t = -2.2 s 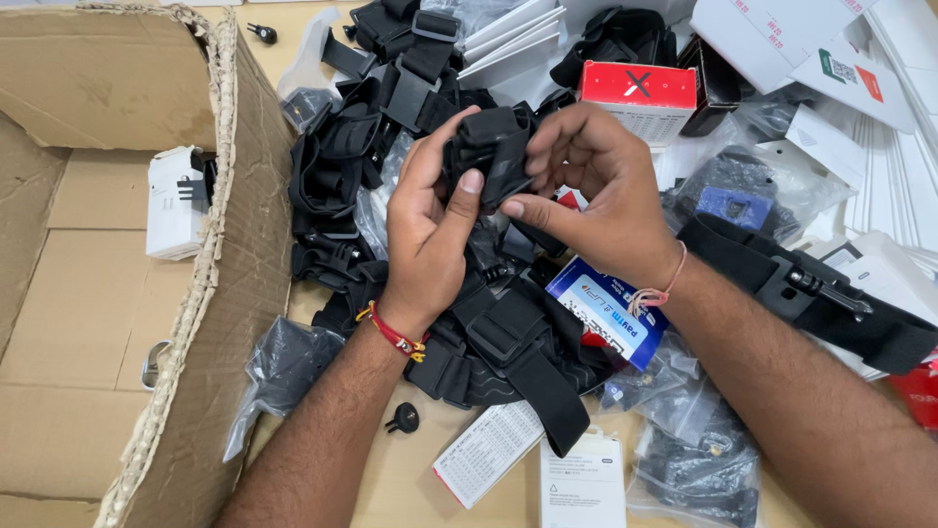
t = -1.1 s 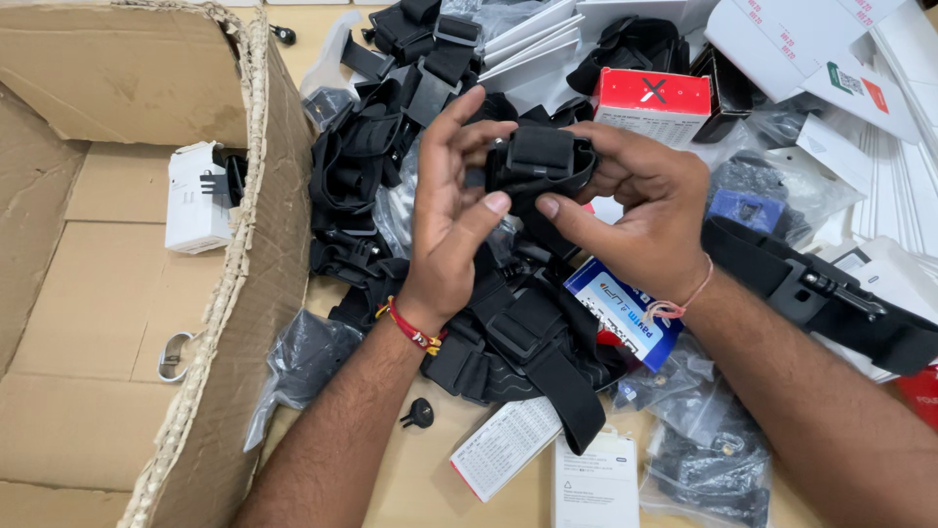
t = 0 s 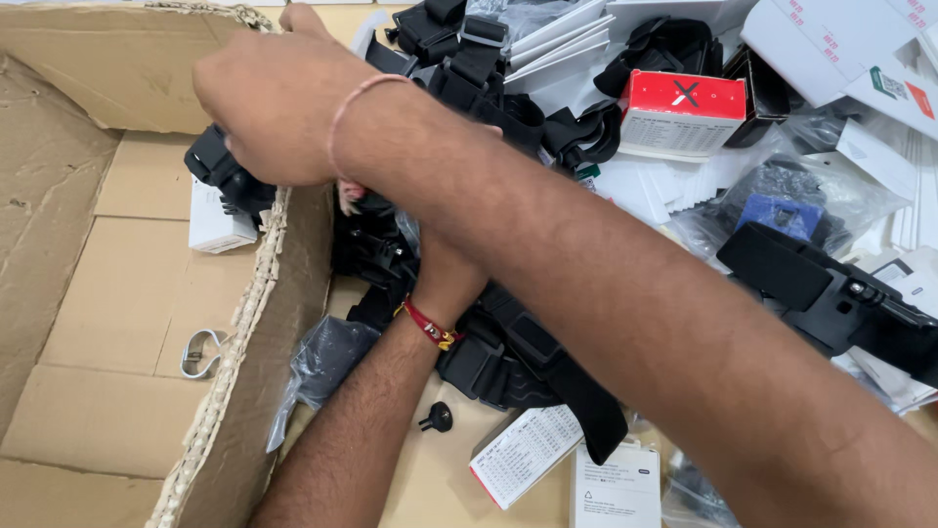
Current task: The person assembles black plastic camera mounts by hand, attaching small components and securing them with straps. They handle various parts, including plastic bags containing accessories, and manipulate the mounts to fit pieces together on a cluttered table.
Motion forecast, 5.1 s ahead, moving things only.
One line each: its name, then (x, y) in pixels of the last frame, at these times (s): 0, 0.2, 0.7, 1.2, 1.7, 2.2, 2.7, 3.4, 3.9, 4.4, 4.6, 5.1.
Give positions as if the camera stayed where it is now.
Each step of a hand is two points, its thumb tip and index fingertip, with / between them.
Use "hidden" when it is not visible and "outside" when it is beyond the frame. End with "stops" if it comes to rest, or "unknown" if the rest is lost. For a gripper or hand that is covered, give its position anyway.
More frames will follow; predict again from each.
black strap mount with thumbscrew: (582, 135) (577, 152) (566, 191) (570, 187) (557, 172) (524, 166) (561, 160) (541, 168) (525, 163) (547, 170) (562, 173) (538, 150)
left hand: (509, 200)/(486, 160) (495, 192)/(508, 186) (483, 185)/(482, 158) (494, 190)/(491, 158) (562, 213)/(523, 136) (473, 158)/(468, 128) (531, 199)/(538, 140) (528, 175)/(510, 155) (510, 169)/(493, 160) (540, 197)/(521, 164) (550, 232)/(536, 161) (517, 181)/(508, 154)
right hand: (253, 135)/(249, 131) (345, 151)/(351, 132) (561, 210)/(573, 189) (574, 201)/(574, 161) (593, 196)/(592, 120) (569, 201)/(556, 140) (586, 168)/(574, 125) (589, 183)/(553, 192) (604, 201)/(559, 134) (559, 206)/(569, 146) (558, 195)/(567, 159) (560, 199)/(552, 160)

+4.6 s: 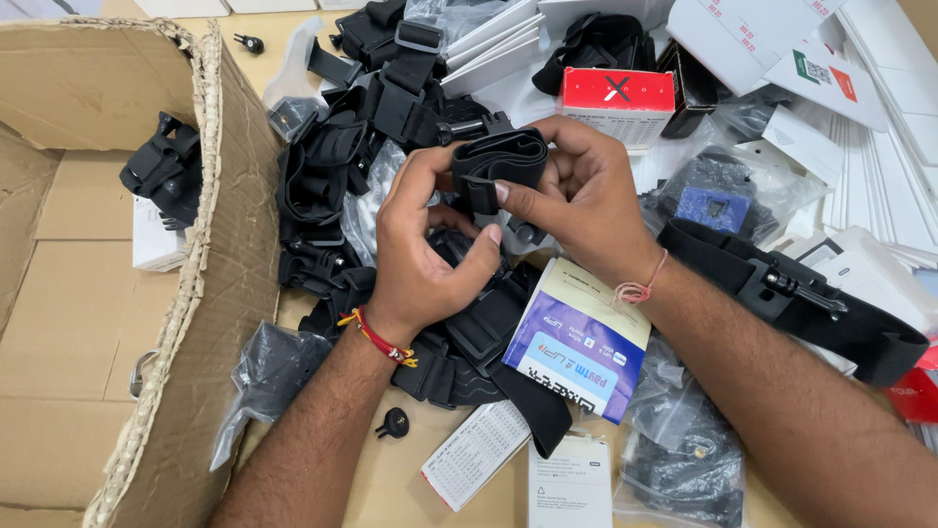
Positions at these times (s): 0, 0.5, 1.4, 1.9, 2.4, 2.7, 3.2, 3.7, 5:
black strap mount with thumbscrew: (498, 169) (472, 147) (432, 149) (461, 157) (495, 162) (504, 159) (478, 187) (478, 178) (446, 160)
left hand: (488, 229)/(468, 158) (453, 179)/(444, 152) (410, 160)/(400, 142) (441, 166)/(429, 159) (478, 191)/(462, 161) (483, 191)/(473, 151) (494, 210)/(469, 165) (498, 212)/(473, 166) (471, 194)/(421, 102)
right hand: (498, 192)/(506, 154) (498, 195)/(490, 156) (495, 242)/(468, 227) (498, 222)/(484, 194) (508, 189)/(529, 148) (519, 183)/(536, 106) (504, 213)/(494, 123) (501, 195)/(491, 133) (489, 200)/(486, 153)

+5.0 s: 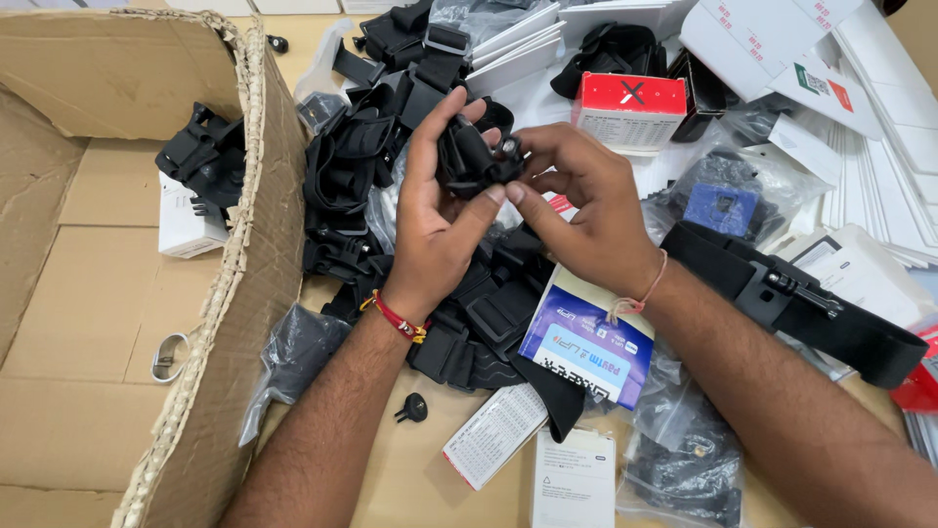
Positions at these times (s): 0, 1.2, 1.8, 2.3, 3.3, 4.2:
black strap mount with thumbscrew: (476, 155) (506, 151) (159, 61) (205, 157) stops
black phone clamp mount: hidden hidden hidden hidden (515, 248) (551, 127)
left hand: (497, 188)/(456, 101) (473, 199)/(457, 104) (488, 199)/(484, 165) (500, 204)/(488, 166) (441, 170)/(456, 148) (482, 210)/(488, 175)
right hand: (513, 195)/(512, 150) (508, 189)/(525, 127) (204, 116)/outside (236, 116)/(252, 93) (510, 306)/(487, 252) (535, 155)/(538, 113)

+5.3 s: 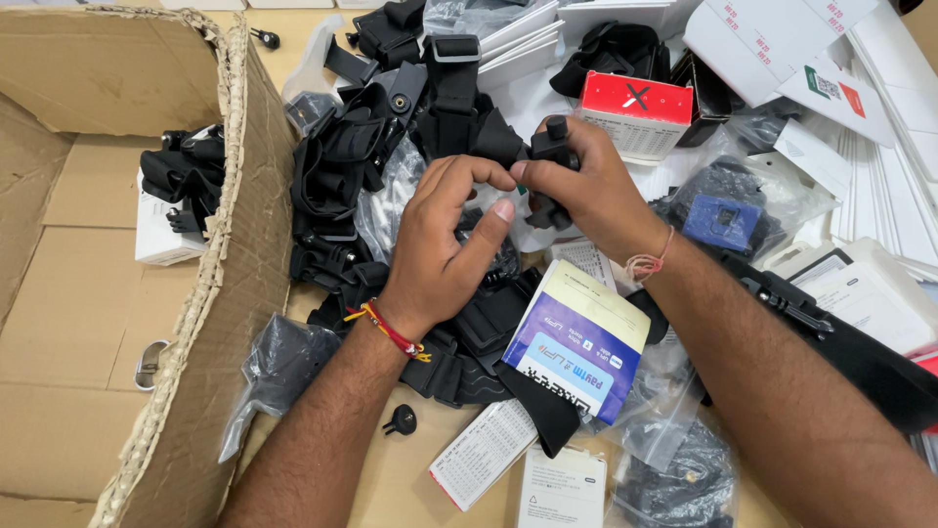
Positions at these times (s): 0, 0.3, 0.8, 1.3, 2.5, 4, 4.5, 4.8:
black phone clamp mount: (551, 173) (549, 173) (480, 138) (108, 132) (85, 273) stops
clear zip bag with black accessory: (484, 242) (484, 242) hidden hidden (476, 239) (498, 146) (499, 156) (495, 169)
left hand: (508, 206)/(506, 182) (494, 207)/(487, 131) (481, 204)/(446, 137) (501, 225)/(475, 162) (431, 183)/(446, 158) (483, 179)/(458, 140) (462, 153)/(464, 158) (459, 156)/(441, 136)
right hand: (518, 170)/(526, 163) (519, 173)/(526, 151) (428, 143)/(429, 90) (107, 137)/outside (496, 265)/(474, 212) (520, 166)/(524, 83) (517, 139)/(506, 141) (508, 147)/(507, 159)

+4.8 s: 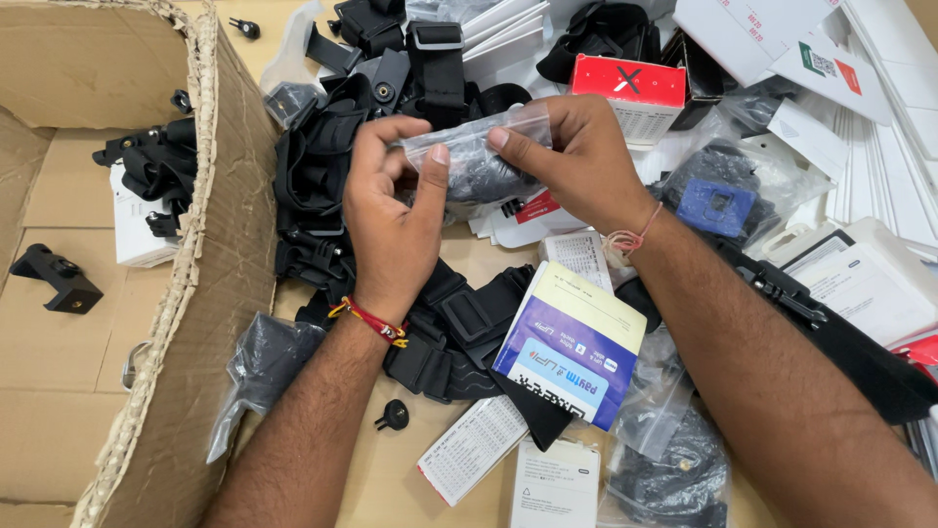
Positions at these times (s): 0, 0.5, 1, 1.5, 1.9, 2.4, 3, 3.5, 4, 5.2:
clear zip bag with black accessory: (478, 161) (485, 168) (454, 145) (486, 168) (488, 172) (499, 177) (462, 133) (474, 120) (474, 123) (149, 128)
left hand: (442, 149)/(423, 129) (478, 168)/(459, 154) (470, 158)/(437, 147) (493, 194)/(477, 144) (495, 203)/(467, 145) (497, 209)/(481, 146) (463, 164)/(397, 131) (440, 152)/(446, 118) (416, 141)/(436, 124) (427, 187)/(438, 186)
right hand: (493, 138)/(493, 150) (503, 136)/(496, 129) (492, 146)/(487, 116) (510, 126)/(490, 118) (519, 125)/(504, 141) (522, 123)/(503, 133) (479, 195)/(476, 77) (517, 147)/(495, 96) (511, 158)/(492, 93) (187, 136)/(118, 59)

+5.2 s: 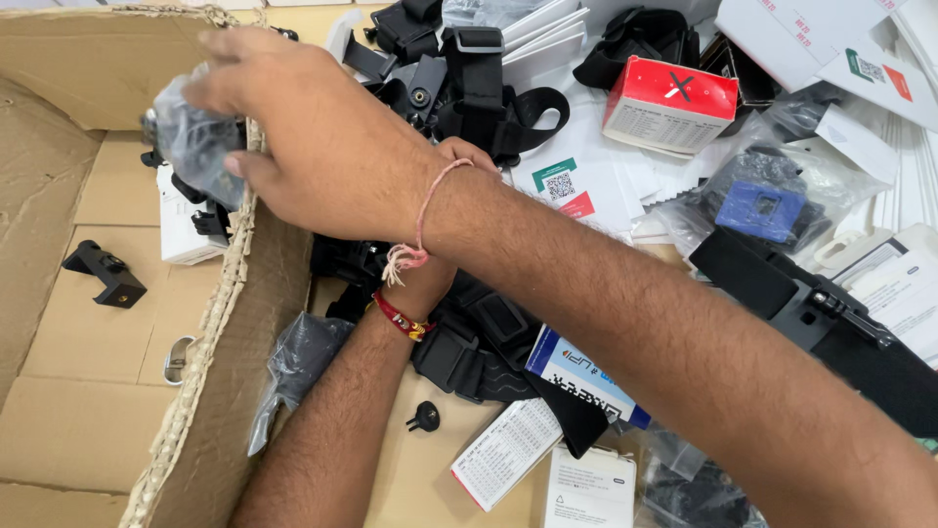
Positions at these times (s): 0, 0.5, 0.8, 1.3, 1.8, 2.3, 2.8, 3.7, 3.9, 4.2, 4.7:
clear zip bag with black accessory: (199, 135) (182, 283) stops
black strap mount with buckles: (500, 318) (500, 318) (503, 313) (564, 209) (601, 171) (636, 105) (518, 170) (517, 192) (523, 187) (527, 190) (512, 188)
blue Paytm QR card: (586, 378) (586, 378) (586, 378) (601, 268) (596, 216) (645, 278) stops
left hand: (454, 191)/(465, 191) (464, 181)/(483, 175) (464, 178)/(478, 175) (471, 180)/(480, 168) (563, 302)/(549, 216) (535, 230)/(538, 169) (510, 175)/(493, 128) (521, 200)/(504, 165) (515, 198)/(512, 153) (510, 201)/(517, 154) (485, 187)/(495, 128)
right hand: (233, 142)/(174, 69) (484, 239)/(489, 234) (520, 374)/(475, 293) (553, 203)/(561, 175) (573, 112)/(614, 107) (718, 54)/(729, 16) (586, 146)/(600, 97) (535, 181)/(537, 159) (536, 184)/(543, 158) (547, 157)/(542, 139) (554, 185)/(515, 175)

